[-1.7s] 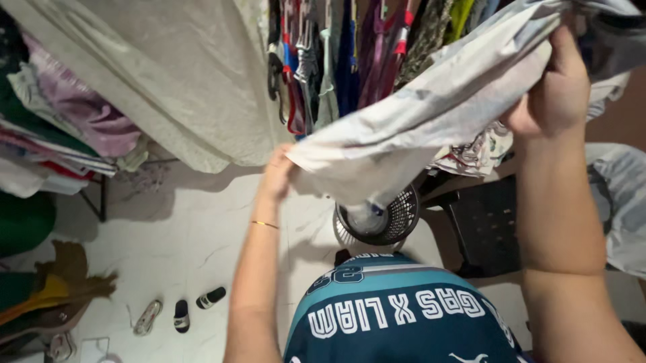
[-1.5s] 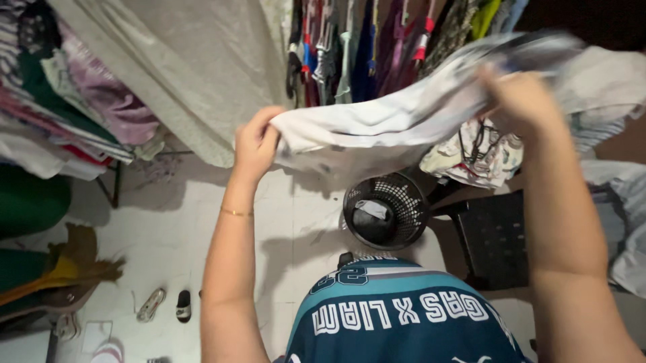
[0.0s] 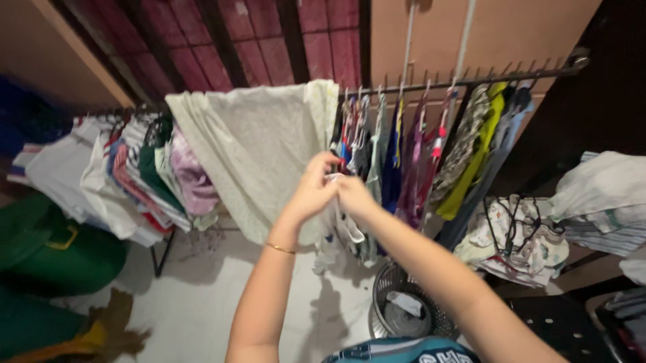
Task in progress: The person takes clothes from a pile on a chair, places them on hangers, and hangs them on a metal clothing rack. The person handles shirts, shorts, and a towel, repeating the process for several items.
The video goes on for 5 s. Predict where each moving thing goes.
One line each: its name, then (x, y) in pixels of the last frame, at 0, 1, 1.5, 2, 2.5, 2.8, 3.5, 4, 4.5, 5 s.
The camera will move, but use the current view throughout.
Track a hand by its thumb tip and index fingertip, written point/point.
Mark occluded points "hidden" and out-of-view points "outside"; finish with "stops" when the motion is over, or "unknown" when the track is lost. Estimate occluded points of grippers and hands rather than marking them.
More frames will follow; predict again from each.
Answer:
white printed tank top: (341, 227) (341, 201) (329, 212) (315, 241) (186, 217) (305, 300) (362, 293) (469, 260) (548, 224) (564, 245)
black plastic hanger: hidden hidden hidden hidden hidden hidden hidden hidden (565, 234) (546, 246)
left hand: (336, 180)/(332, 158) (335, 234)/(338, 226) (316, 230)/(303, 210) (254, 251)/(255, 253) (137, 259)/(101, 256) outside (298, 310)/(296, 281) (450, 242)/(450, 198) (522, 223)/(532, 189) (529, 252)/(541, 227)
right hand: (329, 186)/(318, 183) (326, 134)/(320, 149) (318, 151)/(311, 167) (320, 149)/(320, 162) (287, 153)/(291, 146) (355, 277)/(360, 267) (419, 236)/(404, 233) (536, 280)/(521, 267) (570, 285)/(563, 281) (547, 267)/(551, 275)

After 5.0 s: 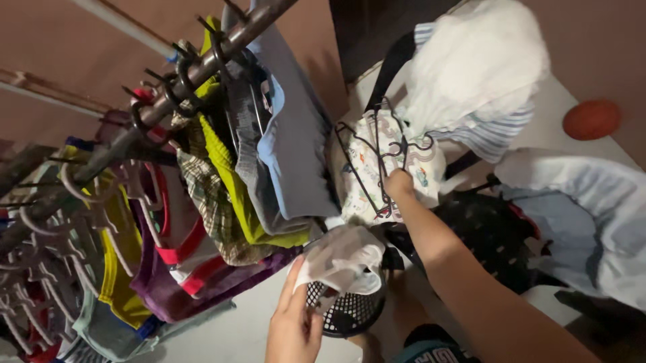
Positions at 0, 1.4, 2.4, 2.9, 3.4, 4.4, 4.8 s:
white printed tank top: (341, 264) outside outside outside outside outside outside
black plastic hanger: (367, 166) outside outside outside outside outside outside
left hand: (309, 315)/(309, 263) outside outside outside outside outside outside
right hand: (382, 176)/(389, 179) outside outside outside outside outside outside

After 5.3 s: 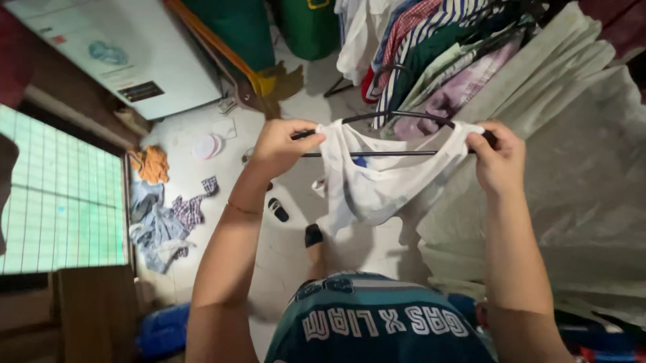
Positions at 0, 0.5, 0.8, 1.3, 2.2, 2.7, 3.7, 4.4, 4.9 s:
white printed tank top: (384, 182) (298, 84) (276, 29) outside outside outside outside outside outside
black plastic hanger: (394, 123) (333, 27) outside outside outside outside outside outside hidden
left hand: (321, 139)/(319, 134) (239, 26)/(241, 26) outside outside outside outside outside outside outside
right hand: (473, 140)/(474, 132) (407, 51)/(409, 44) (371, 3)/outside outside outside outside outside outside outside

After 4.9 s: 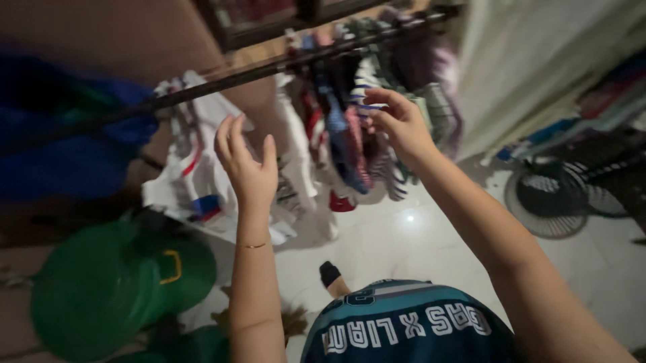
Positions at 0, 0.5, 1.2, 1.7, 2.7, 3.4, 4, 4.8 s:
left hand: (270, 138)/(243, 117) (512, 104)/(509, 75) outside outside outside outside outside outside
right hand: (372, 113)/(366, 95) (625, 134)/(629, 113) outside outside outside outside outside outside

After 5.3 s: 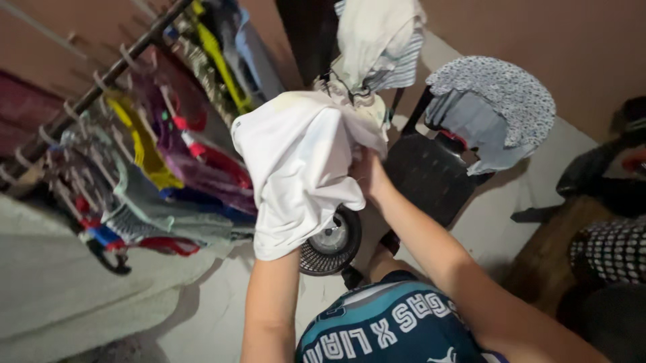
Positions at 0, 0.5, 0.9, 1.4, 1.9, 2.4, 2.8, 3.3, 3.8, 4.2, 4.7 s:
white jersey with black collar: (303, 166) (294, 208) (311, 158) (329, 169) (325, 160) (315, 147) (325, 143) (290, 164) (269, 194) (265, 190) (266, 183)
black plastic hanger: (337, 111) (337, 111) (337, 111) (337, 111) (337, 111) (337, 111) (337, 111) (337, 111) (337, 111) (352, 118) (329, 115)
left hand: (284, 143)/(305, 126) (245, 216)/(262, 197) (316, 267)/(312, 265) (309, 166)/(311, 152) (293, 143)/(298, 122) (315, 154)/(313, 149) (282, 199)/(281, 197) (219, 216)/(212, 192) (228, 232)/(217, 211) (222, 246)/(210, 220) (225, 234)/(219, 219)
right hand: (370, 139)/(351, 136) (353, 96)/(351, 97) (281, 102)/(263, 97) (297, 135)/(287, 135) (323, 83)/(322, 90) (345, 93)/(341, 95) (357, 65)/(345, 49) (346, 90)/(327, 73) (350, 137)/(352, 143) (361, 142)/(375, 139) (352, 137)/(357, 132)

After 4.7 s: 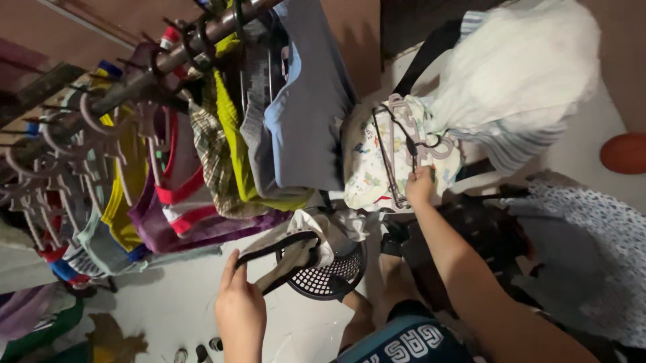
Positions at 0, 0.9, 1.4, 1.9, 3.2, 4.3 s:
white jersey with black collar: (308, 247) (265, 335) outside outside outside outside
black plastic hanger: (399, 151) (336, 276) outside outside outside outside
left hand: (247, 286)/(243, 262) (193, 350)/(188, 325) outside outside outside outside
right hand: (408, 165)/(416, 161) (408, 280)/(385, 274) outside outside outside outside

